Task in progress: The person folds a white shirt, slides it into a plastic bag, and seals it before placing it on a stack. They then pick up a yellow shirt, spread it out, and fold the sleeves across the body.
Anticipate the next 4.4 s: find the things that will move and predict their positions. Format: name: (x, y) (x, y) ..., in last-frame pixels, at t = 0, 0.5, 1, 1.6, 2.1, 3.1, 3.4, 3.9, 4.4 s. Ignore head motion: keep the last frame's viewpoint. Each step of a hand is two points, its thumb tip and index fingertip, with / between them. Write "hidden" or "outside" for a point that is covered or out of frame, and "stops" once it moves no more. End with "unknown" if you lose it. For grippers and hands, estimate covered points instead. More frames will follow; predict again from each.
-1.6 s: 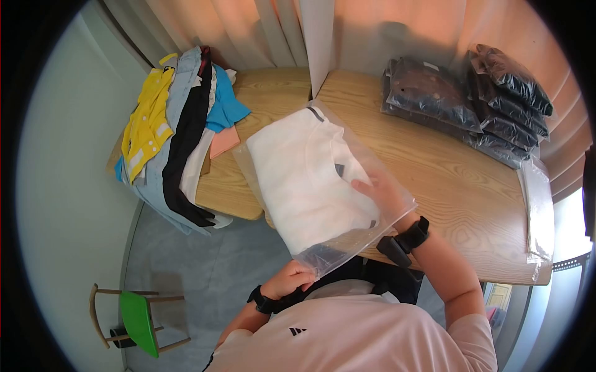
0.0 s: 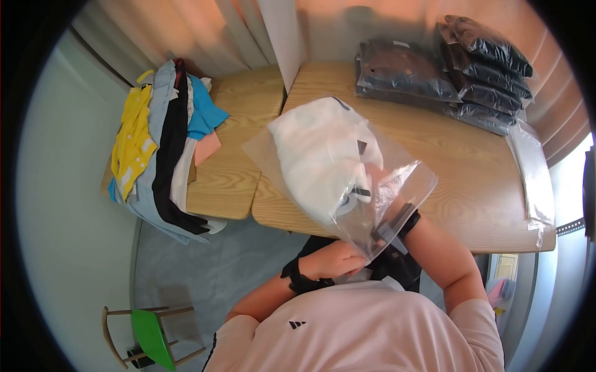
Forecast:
folded white shirt: (324, 160) (325, 164) (330, 165) (356, 174) (366, 167) (342, 153) (335, 135) (335, 143) (288, 141)
clear plastic zip bag: (340, 175) (340, 176) (340, 179) (345, 176) (360, 156) (344, 152) (343, 146) (343, 149) (307, 156)
left hand: (361, 264)/(349, 274) (302, 242)/(289, 248) (321, 89)/(314, 95) (313, 94)/(313, 99) (307, 84)/(300, 85) (328, 227)/(322, 232) (329, 229)/(323, 232) (337, 231)/(331, 236) (328, 246)/(321, 246)
right hand: (356, 186)/(355, 180) (367, 167)/(367, 155) (360, 152)/(356, 150) (392, 169)/(387, 162) (404, 168)/(397, 158) (332, 204)/(309, 184) (308, 181)/(293, 155) (362, 170)/(361, 160) (296, 175)/(287, 170)

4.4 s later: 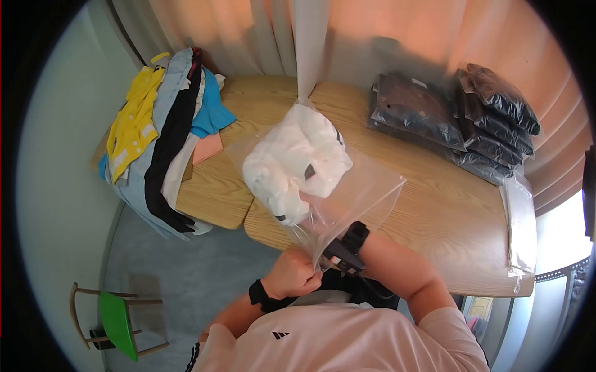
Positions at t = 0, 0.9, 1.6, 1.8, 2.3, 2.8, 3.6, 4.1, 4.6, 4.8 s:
folded white shirt: (295, 163) (287, 174) (317, 186) (320, 187) (314, 163) (308, 161) (306, 167) (302, 169) (310, 176) (312, 179)
clear plastic zip bag: (312, 181) (307, 189) (332, 200) (335, 204) (333, 201) (330, 199) (330, 201) (323, 196) (330, 205) (333, 204)
left hand: (318, 273)/(311, 272) (300, 277)/(296, 279) (312, 279)/(305, 280) (311, 284)/(301, 286) (317, 292)/(305, 294) (248, 209)/(257, 208) (242, 171)/(267, 165) (237, 172)/(262, 164) (267, 175)/(270, 167) (271, 175)/(271, 165)
right hand: (298, 198)/(289, 190) (323, 161)/(315, 157) (364, 193)/(372, 178) (356, 214)/(361, 189) (296, 210)/(282, 183) (295, 198)/(291, 168) (269, 177)/(262, 167) (258, 201)/(247, 176) (301, 230)/(282, 207) (326, 187)/(324, 162)

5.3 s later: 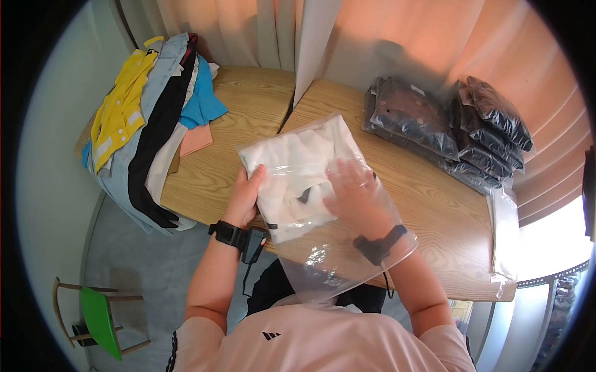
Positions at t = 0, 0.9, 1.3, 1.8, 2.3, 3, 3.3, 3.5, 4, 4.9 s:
folded white shirt: (303, 177) (306, 173) (301, 162) (295, 165) (297, 164) (296, 171) (298, 176) (296, 173) (338, 186) (355, 208)
clear plastic zip bag: (322, 205) (324, 210) (320, 208) (319, 205) (318, 205) (313, 210) (305, 216) (305, 215) (337, 224) (355, 221)
left hand: (266, 167)/(263, 162) (280, 244)/(280, 251) (300, 272)/(290, 285) (305, 273)/(300, 285) (301, 273)/(292, 285) (278, 281)/(270, 288) (222, 227)/(240, 239) (242, 198)/(253, 212) (302, 215)/(296, 206) (291, 244)/(297, 245)
right hand: (328, 193)/(335, 167) (307, 242)/(300, 195) (293, 209)/(286, 174) (315, 166)/(322, 139) (312, 202)/(328, 165) (326, 242)/(325, 212) (395, 230)/(389, 240) (359, 190)/(361, 194) (387, 230)/(388, 237) (408, 267)/(402, 259)

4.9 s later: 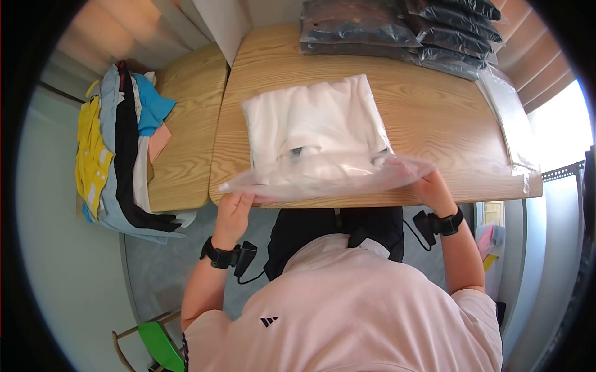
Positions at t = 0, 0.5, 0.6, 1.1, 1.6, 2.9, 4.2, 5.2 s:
left hand: (253, 192)/(264, 191) (240, 170)/(253, 186) (240, 169)/(252, 186) (268, 178)/(262, 157) (302, 161)/(308, 125) (235, 137)/(239, 142) (230, 145)/(234, 150) (257, 175)/(257, 156)
right hand: (399, 176)/(388, 168) (400, 149)/(392, 161) (410, 150)/(405, 152) (328, 153)/(328, 121) (335, 147)/(324, 119) (241, 136)/(240, 132) (398, 125)/(393, 111) (393, 165)/(400, 127)

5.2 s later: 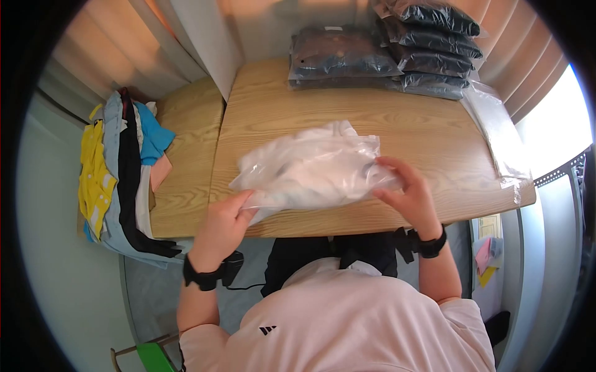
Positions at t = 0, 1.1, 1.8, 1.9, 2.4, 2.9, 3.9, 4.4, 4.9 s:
folded white shirt: (309, 172) (313, 156) (322, 181) (322, 181) (322, 181) (322, 181) (329, 188) (335, 188) (340, 184)
clear plastic zip bag: (311, 173) (313, 156) (322, 181) (322, 181) (322, 181) (322, 181) (329, 188) (335, 188) (340, 184)
left hand: (251, 209)/(251, 191) (252, 159)/(254, 156) (307, 230)/(324, 194) (308, 230)/(325, 195) (309, 224)/(326, 196) (308, 226)/(325, 188) (282, 196)/(270, 182) (286, 182)/(283, 177) (286, 191)/(292, 184)
right hand: (374, 195)/(380, 159) (381, 139)/(381, 132) (352, 218)/(331, 192) (353, 217)/(332, 193) (351, 213)/(331, 191) (352, 213)/(334, 185) (383, 198)/(387, 162) (396, 252)/(392, 240) (380, 198)/(355, 179)

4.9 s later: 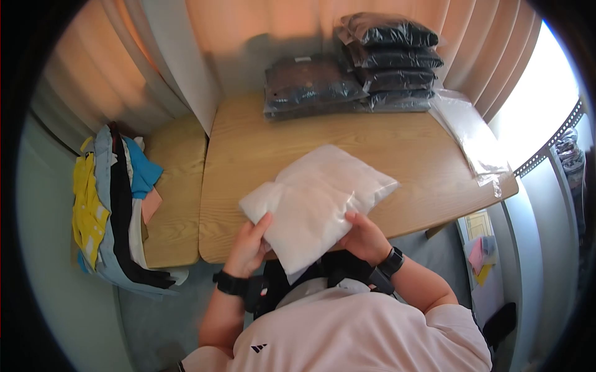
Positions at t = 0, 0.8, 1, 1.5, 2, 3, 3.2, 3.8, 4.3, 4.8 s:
folded white shirt: (317, 205) (311, 66) stops
clear plastic zip bag: (317, 205) (311, 66) stops
yellow shirt with grey sleeves: (88, 208) (88, 208) (88, 208) (88, 208) (88, 208) (85, 208) (78, 202) (157, 193) (181, 199) (183, 192)
left hand: (268, 215)/(274, 209) (230, 219)/(239, 215) (228, 219)/(238, 217) (228, 220)/(236, 217) (217, 221)/(225, 216) (90, 234)/(93, 233) (82, 194)/(85, 196) (211, 154)/(219, 151) (133, 247)/(146, 251) (128, 195)/(131, 185)
right hand: (352, 211)/(330, 198) (318, 69)/(312, 66) (314, 72)/(312, 74) (320, 72)/(319, 71) (293, 143)/(292, 141) (290, 144)/(288, 142) (290, 143)/(288, 143) (285, 149)/(282, 148) stops

